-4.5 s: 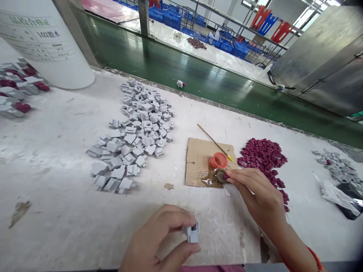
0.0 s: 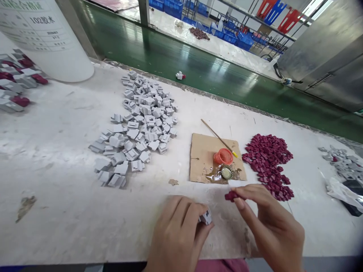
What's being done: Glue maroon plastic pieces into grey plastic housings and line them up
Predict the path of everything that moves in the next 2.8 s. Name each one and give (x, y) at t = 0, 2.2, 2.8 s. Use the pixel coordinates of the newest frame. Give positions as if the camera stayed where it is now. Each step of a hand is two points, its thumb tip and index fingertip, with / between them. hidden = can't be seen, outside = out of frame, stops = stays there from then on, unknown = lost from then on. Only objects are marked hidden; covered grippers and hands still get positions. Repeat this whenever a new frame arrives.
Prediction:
grey plastic housing: (206, 218) (198, 131) hidden
maroon plastic piece: (231, 196) (201, 131) hidden
pile of maroon plastic pieces: (269, 162) (269, 162) (287, 164)
left hand: (204, 217)/(206, 215) (195, 147)/(202, 131) (219, 84)/(217, 80)
right hand: (237, 200)/(236, 194) (308, 201)/(302, 184) (303, 202)/(306, 179)

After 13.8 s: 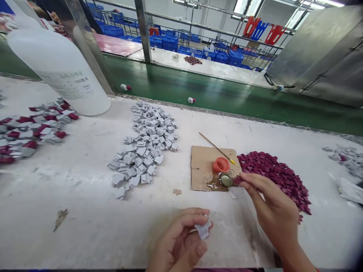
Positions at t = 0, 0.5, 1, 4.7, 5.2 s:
grey plastic housing: (203, 227) (201, 227) (200, 226) (179, 101) (179, 101)
maroon plastic piece: (238, 180) (228, 180) (236, 215) (182, 102) (182, 102)
maroon plastic piece: hidden hidden hidden (261, 212) (234, 182)
right hand: (243, 184)/(240, 179) (235, 182)/(226, 179) (240, 218)/(235, 212) (259, 208)/(255, 197) (236, 182)/(231, 179)

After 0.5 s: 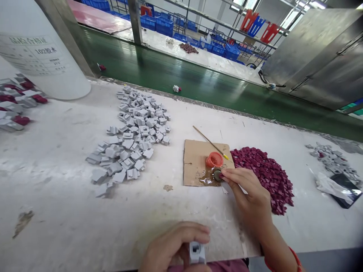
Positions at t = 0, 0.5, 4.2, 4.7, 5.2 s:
grey plastic housing: (196, 232) (194, 229) (173, 88) stops
maroon plastic piece: (222, 175) (230, 211) (177, 90) stops
maroon plastic piece: hidden hidden (253, 207) (227, 178) (227, 177)
right hand: (229, 178)/(221, 175) (234, 214)/(230, 208) (253, 204)/(250, 193) (230, 177)/(226, 174) (227, 176)/(222, 173)

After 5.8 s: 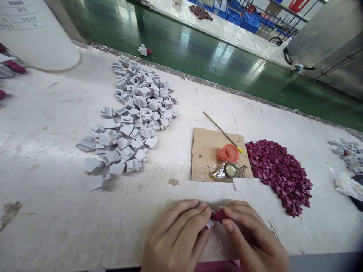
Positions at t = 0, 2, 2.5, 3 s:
grey plastic housing: (210, 220) (197, 67) stops
maroon plastic piece: (219, 215) (201, 70) stops
grey plastic housing: hidden hidden (181, 137) (217, 232)
maroon plastic piece: hidden hidden (274, 186) (238, 169)
left hand: (203, 224)/(211, 214) (172, 123)/(173, 113) (176, 143)/(183, 129) (211, 230)/(217, 215)

